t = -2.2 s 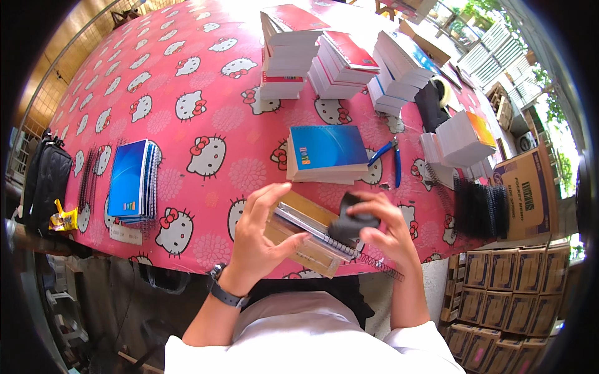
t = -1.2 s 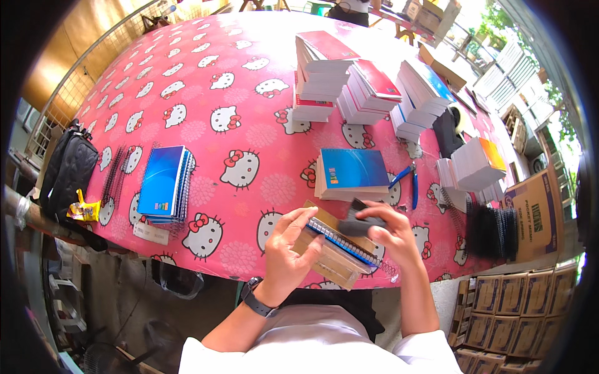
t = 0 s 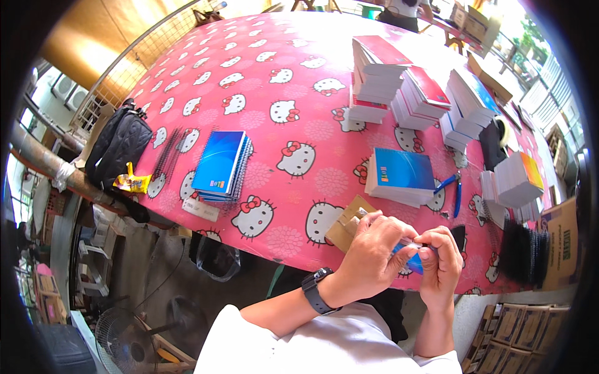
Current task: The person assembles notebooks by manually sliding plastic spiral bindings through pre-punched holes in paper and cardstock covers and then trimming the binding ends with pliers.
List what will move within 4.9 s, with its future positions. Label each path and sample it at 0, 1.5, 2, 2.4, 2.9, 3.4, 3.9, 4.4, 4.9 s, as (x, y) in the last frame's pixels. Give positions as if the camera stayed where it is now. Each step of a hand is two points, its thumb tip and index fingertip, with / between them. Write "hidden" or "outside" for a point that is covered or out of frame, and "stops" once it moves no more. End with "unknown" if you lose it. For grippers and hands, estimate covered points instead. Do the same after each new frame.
blue notebook: (404, 254) (223, 151) (223, 162) (220, 161) (216, 159) (210, 156) stops
left hand: (417, 248)/(412, 238) (240, 171)/(209, 123) (247, 148)/(229, 125) (243, 146)/(225, 118) (258, 145)/(240, 97) (353, 227)/(353, 184) (348, 222)/(351, 181) (376, 189)/(375, 167) (405, 194)/(416, 169)
right hand: (417, 246)/(422, 240) (425, 257)/(431, 246) (417, 257)/(421, 249) (417, 260)/(421, 251) (396, 198)/(399, 187) (385, 195)/(386, 175) (386, 193)/(387, 171) (439, 175)/(440, 168) (433, 211)/(435, 199)

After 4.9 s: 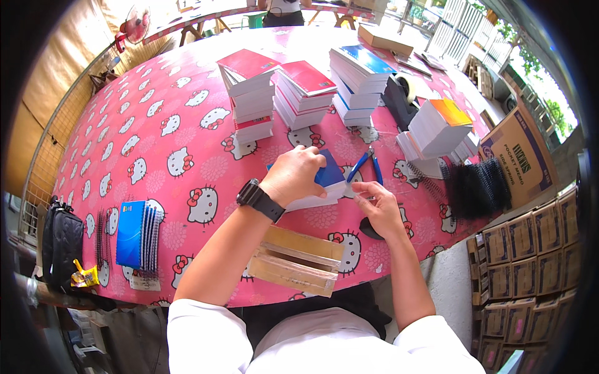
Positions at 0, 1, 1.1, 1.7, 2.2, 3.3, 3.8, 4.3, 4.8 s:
blue notebook: (316, 170) (337, 223) (331, 260) (301, 259) (291, 245) (286, 247) (292, 248) (272, 243) (276, 242)
left hand: (319, 196)/(321, 166) (315, 258)/(322, 241) (292, 256)/(284, 238) (283, 254)/(271, 223) (267, 236)/(254, 213) (274, 254)/(242, 232) (271, 256)/(250, 235) (257, 254)/(227, 229) (296, 249)/(310, 238)
right hand: (355, 198)/(353, 186) (354, 240)/(354, 218) (350, 269)/(350, 251) (337, 269)/(334, 243) (324, 238)/(317, 229) (313, 248)/(315, 236) (330, 251)/(328, 242) (333, 220)/(326, 213) (421, 194)/(426, 187)

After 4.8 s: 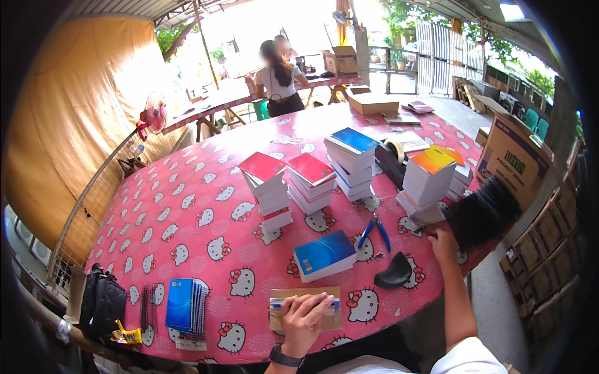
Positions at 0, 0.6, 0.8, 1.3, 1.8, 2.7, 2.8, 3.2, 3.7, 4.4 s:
black rubber pad: (394, 272) (394, 272) (394, 272) (394, 272) (394, 272) (392, 273) (392, 273) (394, 271) (386, 274) (360, 290)
slotted cardboard holder: (305, 309) (305, 309) (305, 309) (305, 309) (305, 309) (302, 312) (303, 311) (324, 319) stops
black spiral coil: hidden (434, 232) (468, 198) (368, 295) (366, 298) (378, 305) (378, 304) (380, 301) (375, 308) (377, 305)
left hand: (322, 307)/(331, 296) (322, 305)/(328, 296) (324, 301)/(328, 291) (326, 307)/(325, 301) (327, 306)/(326, 299) (346, 311)/(344, 304) (345, 310)/(343, 303) (344, 314)/(342, 305) (344, 311)/(338, 304) (343, 315)/(335, 306)
right hand: (431, 238)/(435, 231) (427, 227)/(423, 209) (467, 186)/(457, 169) (357, 299)/(348, 293) (354, 304)/(345, 295) (388, 290)/(395, 259) (388, 290)/(394, 260) (388, 290)/(396, 258) (407, 279)/(383, 270) (384, 295)/(355, 289)

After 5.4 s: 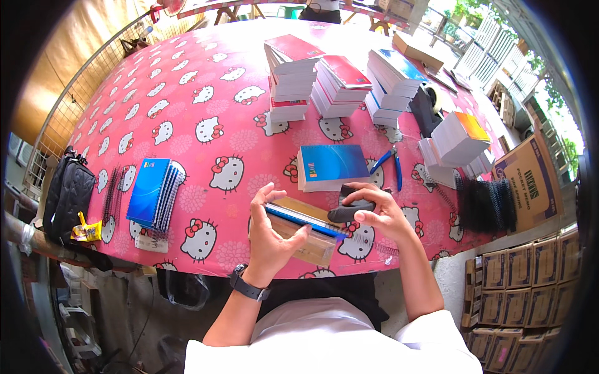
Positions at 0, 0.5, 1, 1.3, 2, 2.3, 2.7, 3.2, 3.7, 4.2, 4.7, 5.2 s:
blue notebook: (305, 222) (318, 235) (320, 241) (314, 236) (319, 238) (336, 240) (338, 239) (330, 240) (145, 191) (149, 186) stops
black rubber pad: (351, 206) (354, 216) (347, 214) (340, 226) (331, 211) (384, 217) (390, 215) (390, 215) (390, 215) (384, 218) stops
black spiral coil: (367, 243) (375, 250) (351, 247) (346, 246) (328, 238) (346, 238) (342, 230) (329, 231) (161, 193) hidden hidden hidden
left hand: (306, 228)/(271, 185) (316, 240)/(282, 197) (294, 236)/(288, 217) (290, 233)/(284, 213) (290, 231)/(287, 212) (321, 235)/(320, 221) (332, 237)/(330, 225) (335, 233)/(329, 224) (130, 208)/(121, 203) (326, 185)/(330, 165) (320, 185)/(325, 167) (320, 183)/(324, 167)
right hand: (361, 227)/(345, 210) (355, 232)/(352, 213) (351, 231)/(343, 211) (363, 241)/(337, 225) (341, 226)/(334, 206) (376, 229)/(387, 205) (339, 240)/(344, 224) (333, 239)/(341, 224) (384, 215)/(391, 198) (369, 227)/(383, 209) (365, 231)/(379, 213) (365, 229)/(379, 212)

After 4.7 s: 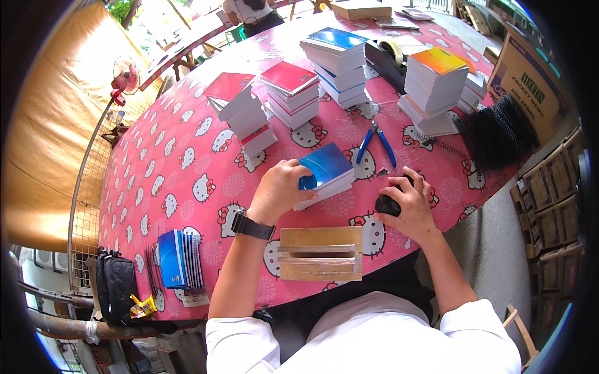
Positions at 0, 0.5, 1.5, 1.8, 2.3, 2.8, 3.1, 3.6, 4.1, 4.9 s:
blue notebook: (321, 167) (321, 167) (300, 144) (351, 237) (319, 253) (330, 251) stops
black spiral coil: hidden hidden hidden hidden hidden (437, 146) (399, 232) (391, 254) (388, 256) (394, 254)
left hand: (312, 196)/(309, 177) (311, 194)/(308, 177) (269, 179)/(273, 161) (302, 251)/(299, 231) (310, 257)/(292, 227) (352, 261)/(343, 239) (352, 256)/(352, 250) (355, 258)/(356, 253) (371, 261)/(372, 252) (373, 264)/(369, 249)
right hand: (377, 218)/(384, 195) (377, 217)/(383, 194) (396, 192)/(364, 189) (368, 250)/(362, 233) (347, 249)/(337, 228) (433, 147)/(432, 140) (390, 234)/(379, 217) (389, 255)/(380, 248) (390, 239)/(368, 211) (388, 215)/(394, 183)

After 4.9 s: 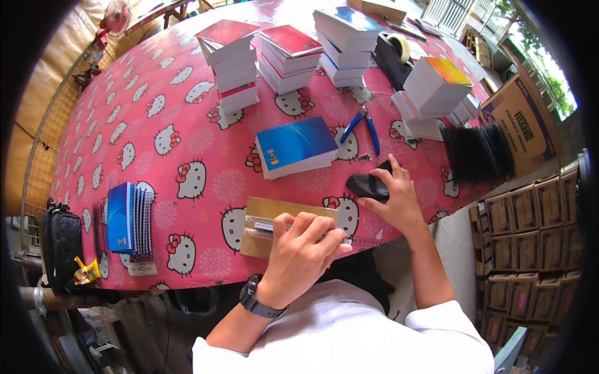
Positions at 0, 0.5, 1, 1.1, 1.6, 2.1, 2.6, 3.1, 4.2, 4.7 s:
blue notebook: (299, 232) (299, 231) (293, 228) (292, 228) (294, 228) (295, 229) (304, 224) (318, 231) (105, 232) (117, 217)
blue notebook: (296, 143) (296, 143) (296, 143) (296, 143) (296, 143) (296, 143) (301, 129) stops
black rubber pad: (371, 184) (373, 201) (362, 240) (344, 210) (332, 193) (303, 210) (336, 174) (337, 181) (337, 181) (374, 176)
black spiral coil: (371, 242) (363, 244) (359, 245) (358, 246) (344, 234) (321, 236) (302, 224) (326, 229) (108, 221) hidden
left hand: (347, 250)/(345, 233) (347, 248)/(343, 232) (314, 242)/(310, 231) (306, 244)/(304, 233) (269, 236)/(246, 208) (266, 231)/(248, 209) (264, 231)/(255, 211) (310, 234)/(309, 224) (67, 187)/(76, 190) (141, 156)/(139, 143)
right hand: (361, 202)/(373, 172) (398, 221)/(364, 196) (395, 259)/(361, 239) (370, 237)/(348, 218) (339, 211)/(335, 192) (324, 231)/(308, 212) (335, 199)/(338, 171) (321, 240)/(321, 213) (377, 195)/(382, 160) (365, 195)/(376, 164)

